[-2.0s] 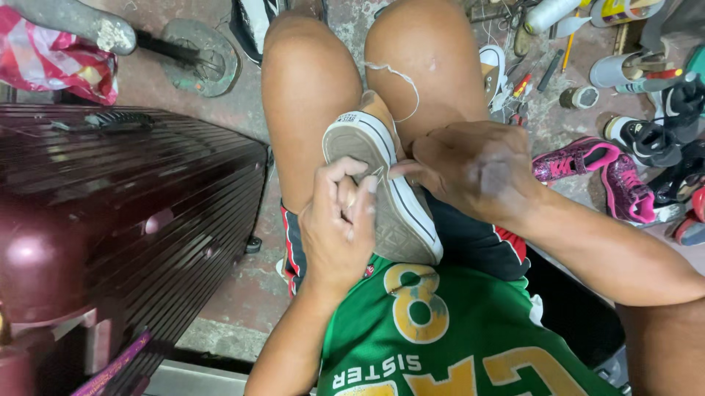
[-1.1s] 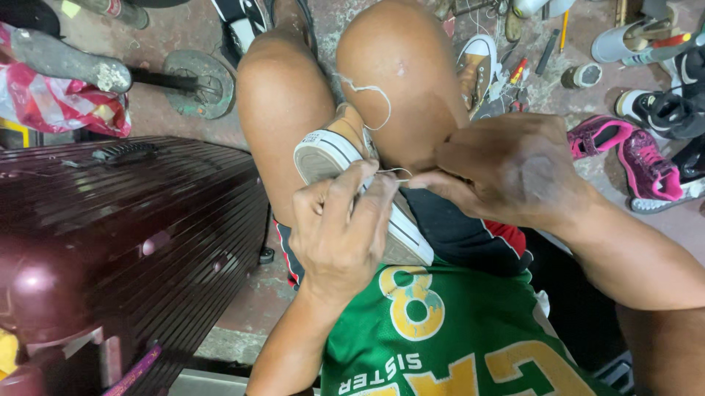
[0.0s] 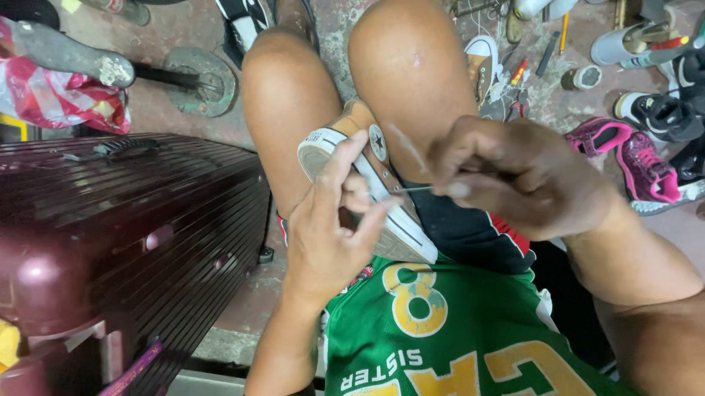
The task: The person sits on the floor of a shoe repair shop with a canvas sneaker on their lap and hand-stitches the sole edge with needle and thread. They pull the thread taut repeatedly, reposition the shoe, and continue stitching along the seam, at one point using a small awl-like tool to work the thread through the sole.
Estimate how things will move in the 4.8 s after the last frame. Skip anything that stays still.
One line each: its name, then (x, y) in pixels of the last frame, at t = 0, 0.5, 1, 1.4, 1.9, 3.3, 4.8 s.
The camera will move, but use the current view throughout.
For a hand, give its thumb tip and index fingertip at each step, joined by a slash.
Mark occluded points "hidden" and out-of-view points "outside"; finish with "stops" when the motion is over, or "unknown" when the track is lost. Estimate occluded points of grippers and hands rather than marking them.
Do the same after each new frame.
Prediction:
tan canvas sneaker: (374, 185) (365, 185) (365, 188) (357, 192) stops
wooden-handled stitching awl: (446, 187) (417, 194) (394, 201) (416, 185) (394, 182) (497, 95) (423, 187)
white stitching thread: (408, 148) (413, 97) (365, 207) (341, 200) (344, 192) (403, 157) (335, 187)
left hand: (390, 204)/(352, 135) (400, 203)/(324, 138) (391, 211)/(316, 144) (318, 228)/(312, 226) (336, 209)/(304, 225) (332, 197)/(304, 224) (303, 186)/(287, 223)
right hand: (452, 186)/(447, 185) (449, 28)/(477, 26) (407, 193)/(387, 162) (383, 225)/(377, 161) (356, 203)/(351, 167) (500, 102)/(504, 100) (392, 194)/(395, 181)

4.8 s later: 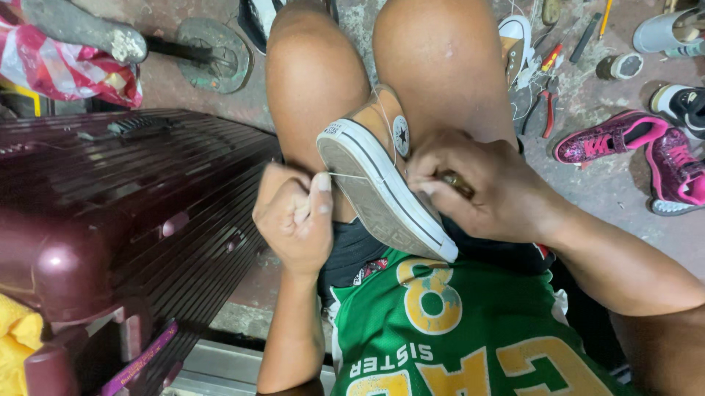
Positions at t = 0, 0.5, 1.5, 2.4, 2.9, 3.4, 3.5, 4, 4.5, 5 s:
wooden-handled stitching awl: (452, 180) (418, 180) (424, 163) (444, 190) (464, 142) (430, 103) (437, 104) (423, 143) (411, 177) (395, 170)
white stitching thread: (358, 177) (358, 180) (360, 180) (355, 182) (351, 182) (365, 168) (359, 173) (336, 176) (348, 176) (348, 177)
left hand: (324, 176)/(307, 214) (320, 191)/(331, 184) (350, 184)/(342, 169) (371, 189)/(346, 178) (374, 184)/(310, 203) (337, 170)/(303, 193) (323, 173)/(310, 185) (308, 183)/(257, 143) (376, 184)/(336, 122) (376, 183)/(337, 124)
right hand: (418, 186)/(422, 173) (415, 187)/(418, 170) (415, 153)/(407, 131) (419, 211)/(408, 192) (441, 161)/(452, 170) (401, 123)/(415, 140) (417, 116)/(426, 132) (497, 136)/(480, 116) (426, 186)/(399, 166) (431, 192)/(401, 164)

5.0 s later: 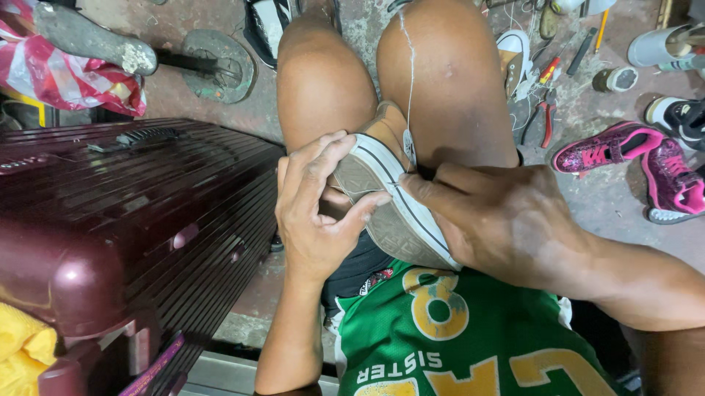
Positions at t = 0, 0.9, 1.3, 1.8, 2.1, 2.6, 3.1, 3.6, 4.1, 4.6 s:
tan canvas sneaker: (391, 189) (398, 198) (386, 203) (387, 201) (388, 197) (388, 200) (389, 204) (391, 202) (395, 193) (396, 195)
wooden-handled stitching awl: (405, 185) (459, 152) (435, 156) (427, 167) (434, 168) (412, 177) (405, 183) (401, 185) (431, 166) (483, 159)
white stitching thread: (358, 191) (368, 190) (382, 97) (354, 202) (353, 208) (362, 201) (368, 199) (372, 199) (380, 186) (422, 172)
left hand: (385, 196)/(349, 140) (393, 193)/(356, 134) (379, 196)/(338, 138) (373, 207)/(320, 163) (323, 223)/(320, 230) (332, 199)/(346, 179) (354, 202)/(351, 186) (356, 204)/(353, 197) (368, 190)/(359, 183) (406, 189)/(348, 159)
right hand: (440, 206)/(411, 179) (423, 169)/(437, 166) (394, 172)/(417, 172) (390, 181)/(410, 173) (419, 181)/(407, 173) (414, 185)/(404, 175) (412, 190)/(402, 180) (420, 196)/(416, 185) (401, 182)/(447, 167) (459, 169)/(507, 159)

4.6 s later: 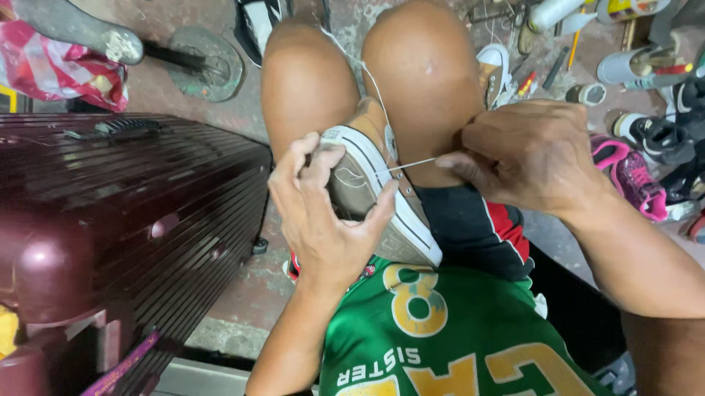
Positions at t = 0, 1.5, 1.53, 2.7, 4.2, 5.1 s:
wooden-handled stitching awl: (463, 156) (384, 123) (385, 122) (498, 18) (405, 168) (403, 149)
white stitching thread: (405, 166) (350, 192) (349, 191) (435, 71) (341, 181) (349, 188)
left hand: (390, 182)/(334, 147) (309, 193)/(308, 168) (307, 193)/(306, 166) (401, 199)/(334, 118) (312, 206)/(290, 235) (349, 192)/(319, 214)
right hand: (440, 165)/(485, 156) (403, 115)/(384, 99) (403, 118)/(389, 103) (505, 20)/(523, 2) (367, 188)/(360, 146) (401, 155)/(388, 124)

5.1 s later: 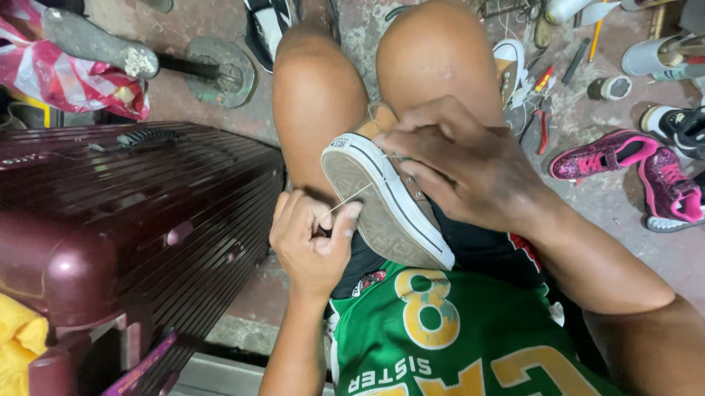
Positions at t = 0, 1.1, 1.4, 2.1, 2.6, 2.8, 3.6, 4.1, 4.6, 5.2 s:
wooden-handled stitching awl: (405, 157) (452, 169) (444, 172) (485, 125) (445, 139) (467, 117) (408, 186) (387, 180) (390, 163) (433, 147)
white stitching thread: (352, 197) (382, 188) (358, 186) (388, 183) (383, 184) (361, 187) (351, 184) (346, 185) stops
left hand: (354, 199)/(324, 222) (345, 186)/(328, 225) (318, 172)/(309, 201) (370, 195)/(339, 195) (366, 192)/(301, 208) (330, 194)/(306, 191) (378, 191)/(340, 138) (375, 194)/(337, 142) (376, 185)/(337, 135) (365, 191)/(334, 137)
right hand: (404, 162)/(389, 133) (430, 189)/(420, 171) (418, 184)/(422, 181) (486, 145)/(477, 160) (422, 159)/(433, 175) (451, 144)/(455, 156) (422, 196)/(399, 174) (437, 218)/(394, 171) (430, 195)/(390, 169) (404, 162)/(405, 162)

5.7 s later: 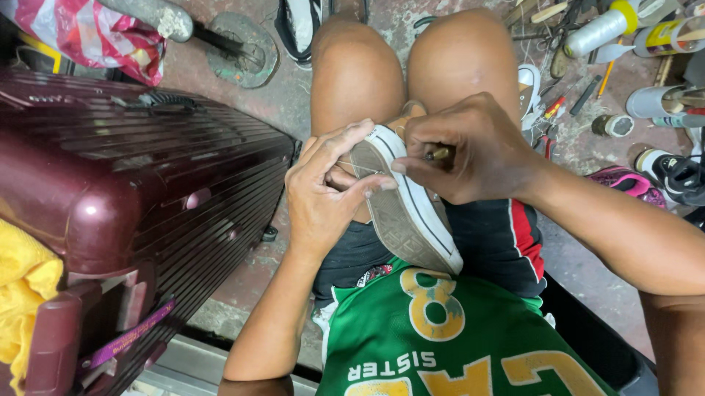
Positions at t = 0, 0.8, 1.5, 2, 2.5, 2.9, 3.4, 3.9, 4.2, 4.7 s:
tan canvas sneaker: (405, 192) (412, 189) (408, 191) (409, 191) (419, 185) (416, 189) (429, 185) (425, 185) (424, 180) (417, 189)
wooden-handled stitching awl: (438, 153) (433, 167) (415, 173) (414, 169) (465, 166) (509, 177) (496, 172) (487, 175) (484, 167) (482, 143)
white stitching thread: (363, 168) (365, 202) (386, 180) (395, 172) (401, 172) (446, 169) (449, 167) (433, 180) (447, 173) (387, 172)
left hand: (388, 183)/(365, 127) (322, 222)/(322, 227) (369, 183)/(372, 170) (383, 183)/(378, 174) (432, 189)/(392, 155) (430, 191)/(385, 148) (435, 183)/(435, 169) (427, 196)/(416, 169) (438, 182)/(435, 171) (360, 171)/(352, 164)
right hand: (399, 169)/(436, 165) (447, 182)/(432, 163) (431, 191)/(422, 172) (436, 183)/(443, 176) (424, 180)/(469, 165) (480, 174)/(523, 179) (462, 184)/(506, 175) (451, 186)/(492, 175) (461, 180)/(506, 174) (454, 151)/(435, 114)

